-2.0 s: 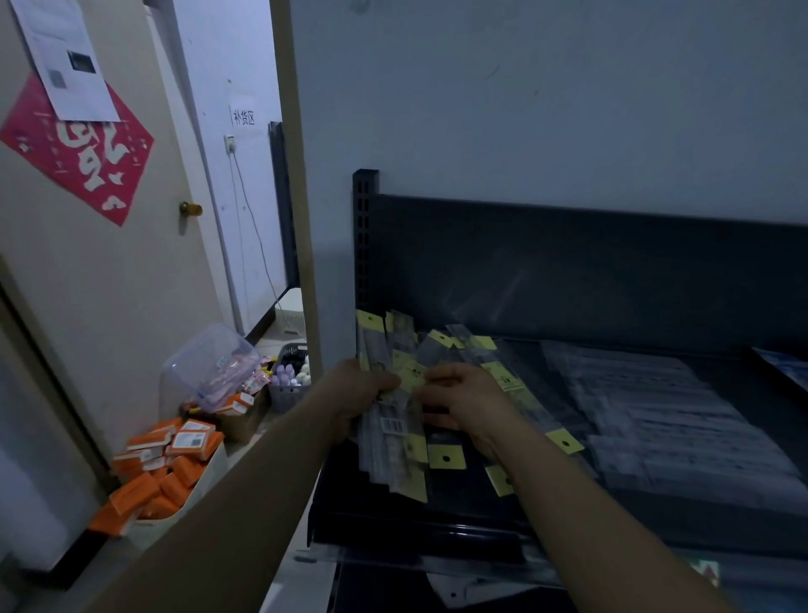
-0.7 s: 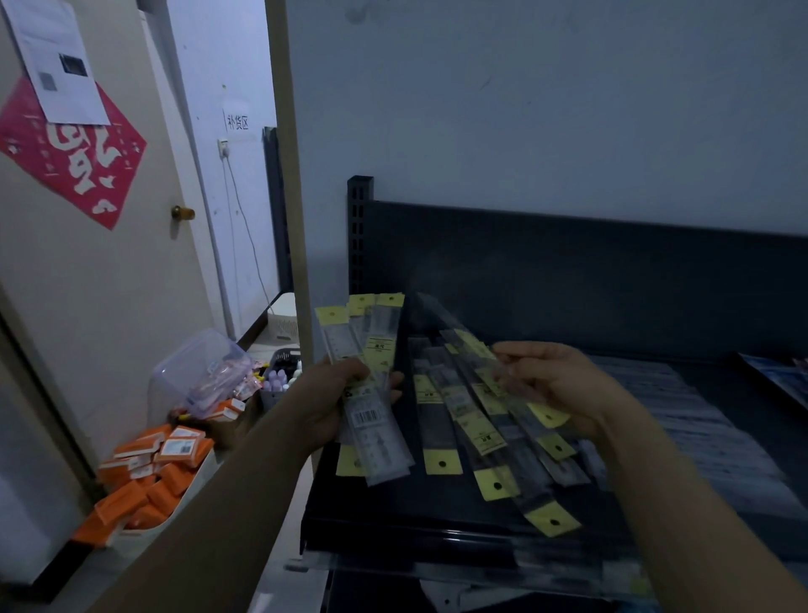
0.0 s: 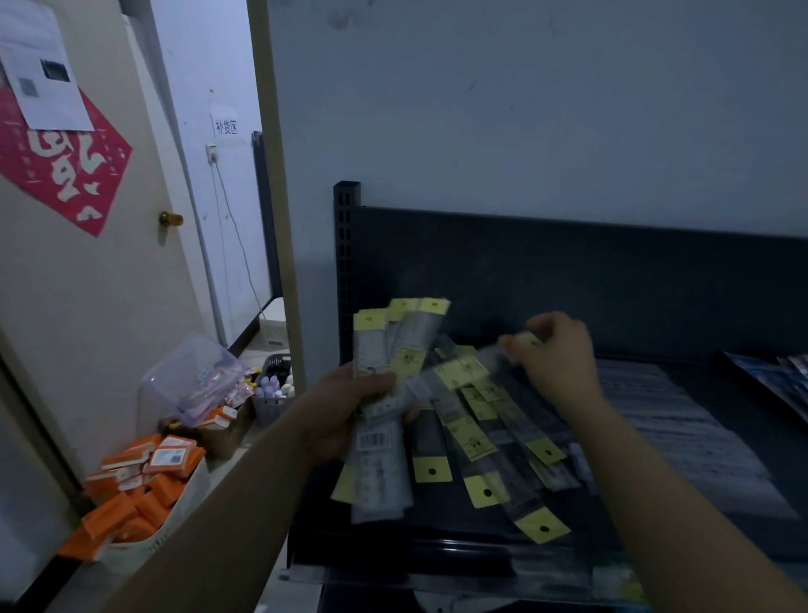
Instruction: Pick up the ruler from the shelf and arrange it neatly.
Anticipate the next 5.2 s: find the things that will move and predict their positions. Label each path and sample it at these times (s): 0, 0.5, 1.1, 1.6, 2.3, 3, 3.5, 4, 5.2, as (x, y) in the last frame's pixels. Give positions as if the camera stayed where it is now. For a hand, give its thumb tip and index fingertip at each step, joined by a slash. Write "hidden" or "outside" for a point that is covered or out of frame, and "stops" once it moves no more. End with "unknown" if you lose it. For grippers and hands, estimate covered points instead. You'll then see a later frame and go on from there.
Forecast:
bundle of yellow-tagged rulers: (381, 404) (404, 428) (400, 341) (416, 408) (437, 347) (371, 426) (374, 450) (371, 438) (372, 440)
yellow-tagged ruler: (465, 369) (428, 392) hidden hidden hidden hidden hidden hidden hidden
yellow-tagged ruler: (482, 449) (482, 449) (482, 449) (482, 449) (482, 449) (467, 445) (479, 437) (383, 411) hidden
left hand: (397, 383)/(406, 375) (413, 386)/(434, 380) (402, 324)/(404, 321) (349, 358)/(345, 361) (370, 322)/(346, 323) (378, 383)/(385, 381) (391, 373)/(404, 384) (386, 406)/(388, 406) (384, 382)/(404, 396)
right hand: (494, 339)/(522, 329) (436, 382)/(440, 387) (425, 384)/(418, 380) (474, 423)/(485, 417) (487, 390)/(488, 388) (457, 461)/(474, 445) (502, 437)/(483, 430) (444, 417)/(467, 397) (488, 414)/(501, 401)

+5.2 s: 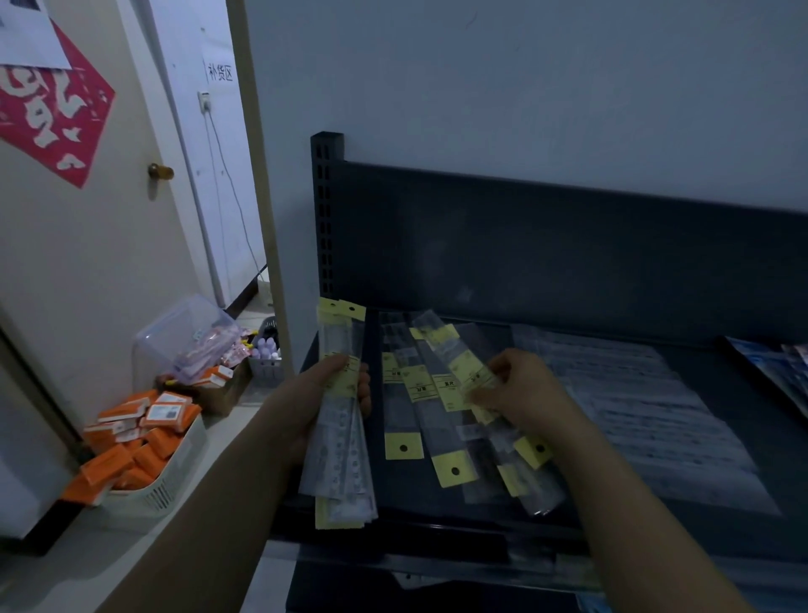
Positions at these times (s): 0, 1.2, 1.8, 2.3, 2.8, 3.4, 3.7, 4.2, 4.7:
bundle of yellow-tagged rulers: (340, 415) (343, 408) (412, 399) (350, 401) (359, 412) (398, 397) (478, 431) (556, 473) (539, 469)
yellow-tagged ruler: (480, 386) (366, 361) hidden hidden hidden hidden hidden hidden hidden
yellow-tagged ruler: hidden (474, 409) (435, 391) hidden hidden hidden hidden hidden hidden
clear ruler: hidden hidden hidden hidden hidden (511, 361) (588, 355) (676, 441) (661, 473)
left hand: (356, 355)/(376, 371) (376, 388)/(404, 372) (440, 366)/(449, 366) (367, 355)/(387, 350) (382, 371)/(393, 373) (441, 362)/(445, 361) (532, 406)/(515, 407) (603, 444)/(599, 451) (581, 440)/(548, 434)
right hand: (465, 392)/(481, 379) (465, 431)/(482, 405) (440, 368)/(417, 392) (500, 385)/(484, 382) (475, 403)/(501, 389) (521, 386)/(524, 380) (531, 367)/(531, 367) (735, 441)/(748, 421) (724, 482)/(721, 453)

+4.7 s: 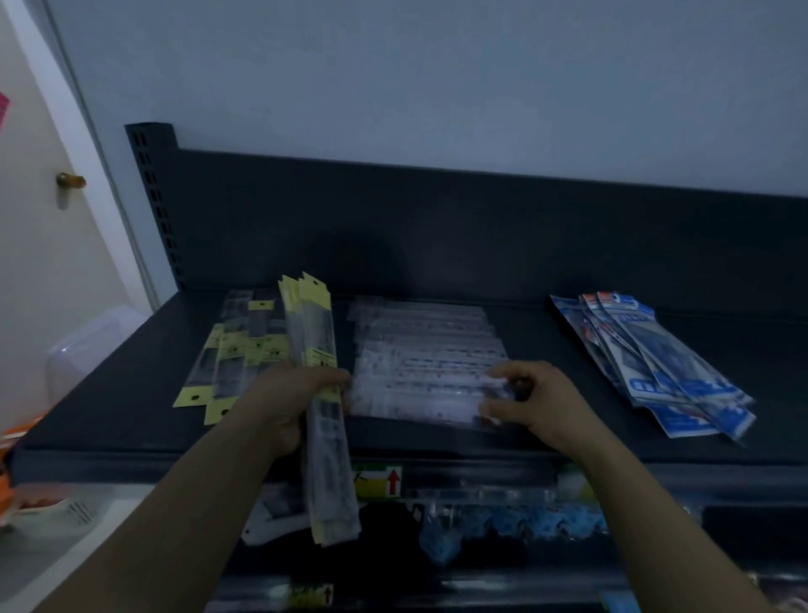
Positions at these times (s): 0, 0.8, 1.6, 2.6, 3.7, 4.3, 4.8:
bundle of yellow-tagged rulers: (321, 407) (167, 381) (162, 363) (127, 328) (169, 350) (133, 361) (161, 351)
yellow-tagged ruler: (275, 362) (275, 362) (246, 329) (252, 266) hidden hidden hidden
left hand: (353, 378)/(342, 379) (193, 327)/(198, 341) (192, 314)/(203, 331) (155, 274)/(138, 292) (194, 322)/(204, 322) (150, 335)/(150, 327) (176, 327)/(177, 320)
right hand: (480, 405)/(486, 383) (290, 348)/(316, 348) (233, 322)/(242, 317) (292, 302)/(301, 298) (212, 332)/(213, 360) (223, 364)/(243, 358) (221, 354)/(223, 362)

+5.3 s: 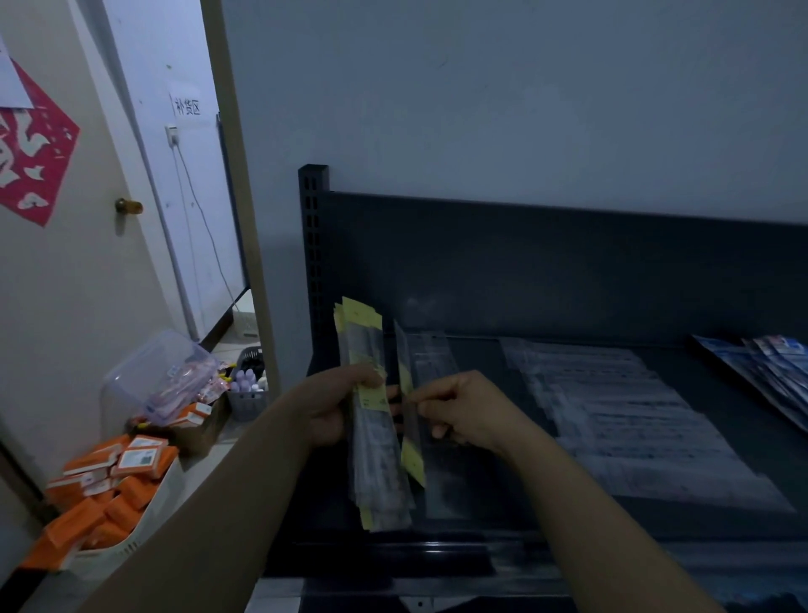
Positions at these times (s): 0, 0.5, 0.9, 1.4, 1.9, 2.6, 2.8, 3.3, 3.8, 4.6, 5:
bundle of yellow-tagged rulers: (372, 412) (363, 404) (374, 402) (340, 373) (361, 359) (353, 406) (360, 406) (323, 391) (358, 298) (404, 362) (401, 364)
pair of yellow-tagged rulers: (409, 404) (421, 362) (445, 334) (478, 326) (374, 356) hidden hidden hidden hidden hidden hidden
bunch of clear rulers: (438, 423) (438, 423) (438, 423) (438, 423) (438, 423) (456, 389) (461, 391) (425, 415) (422, 445) stops
left hand: (388, 389)/(395, 381) (378, 373)/(390, 362) (397, 381)/(399, 370) (359, 342)/(365, 340) (375, 328)/(385, 324) (367, 356)/(359, 365) (379, 359)/(370, 368) (340, 334)/(332, 345) (367, 258)/(379, 272) (338, 314)/(341, 321) (335, 332)/(341, 327)
right hand: (418, 407)/(408, 406) (419, 351)/(435, 303) (439, 330)/(491, 270) (537, 323)/(568, 304) (445, 373)/(451, 390) (485, 389)/(484, 388) (494, 381)/(499, 387) (428, 442)/(397, 409) (395, 370)/(389, 361) (439, 388)/(450, 356) (448, 383)/(455, 361)

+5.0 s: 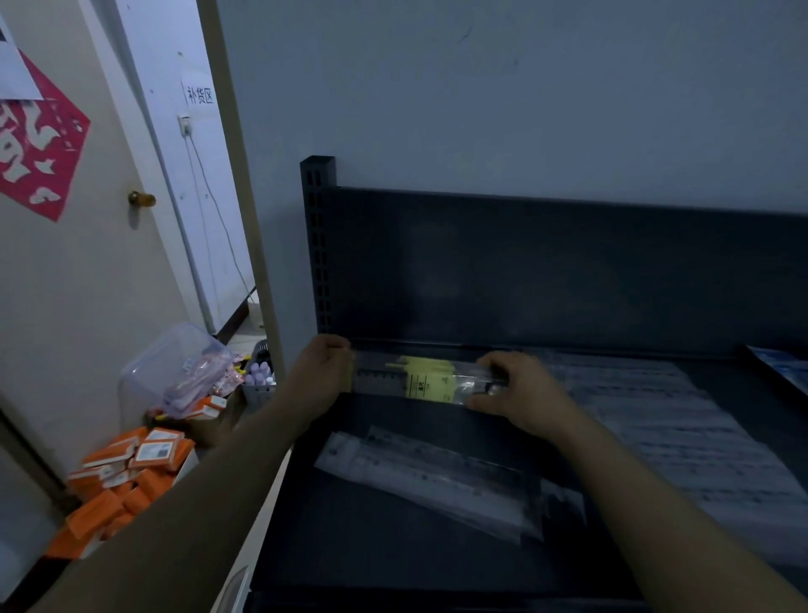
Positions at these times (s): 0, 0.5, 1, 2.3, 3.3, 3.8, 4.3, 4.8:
bundle of yellow-tagged rulers: (414, 379) (419, 371) (419, 378) (419, 382) (422, 382) (426, 368) (427, 381) (425, 408)
left hand: (342, 343)/(349, 337) (353, 339)/(359, 330) (340, 340)/(345, 322) (383, 340)/(383, 346) (413, 380)/(397, 346) (403, 372)/(394, 343) (410, 389)/(399, 344) (411, 439)/(393, 379)
right hand: (467, 403)/(475, 378) (480, 392)/(489, 371) (484, 396)/(487, 370) (488, 365)/(484, 365) (486, 361)/(482, 369) (477, 372)/(477, 346) (458, 392)/(469, 349) (463, 440)/(474, 381)

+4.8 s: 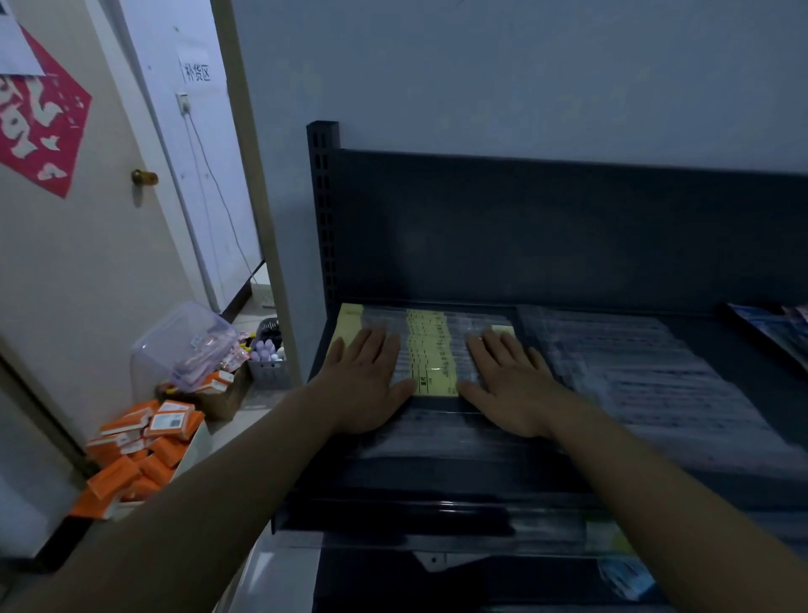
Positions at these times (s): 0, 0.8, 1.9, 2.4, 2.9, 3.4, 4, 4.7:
bundle of yellow-tagged rulers: (424, 353) (427, 361) (435, 369) (434, 382) stops
bunch of clear rulers: (429, 437) (442, 449) (535, 299) (518, 293) (456, 302) (417, 340) (441, 359) (535, 324)
left hand: (412, 379)/(395, 331) (414, 470)/(411, 422) (484, 367)/(445, 318) (484, 384)/(439, 333) (472, 304)/(491, 301) (432, 312)/(452, 319) (473, 307)/(493, 335) (492, 288)/(494, 278)
right hand: (459, 380)/(470, 331) (478, 466)/(471, 414) (561, 340)/(561, 344) (548, 334)/(560, 346) (515, 350)/(506, 344) (571, 343)/(563, 336) (512, 310)/(525, 315) (608, 375)/(590, 354)

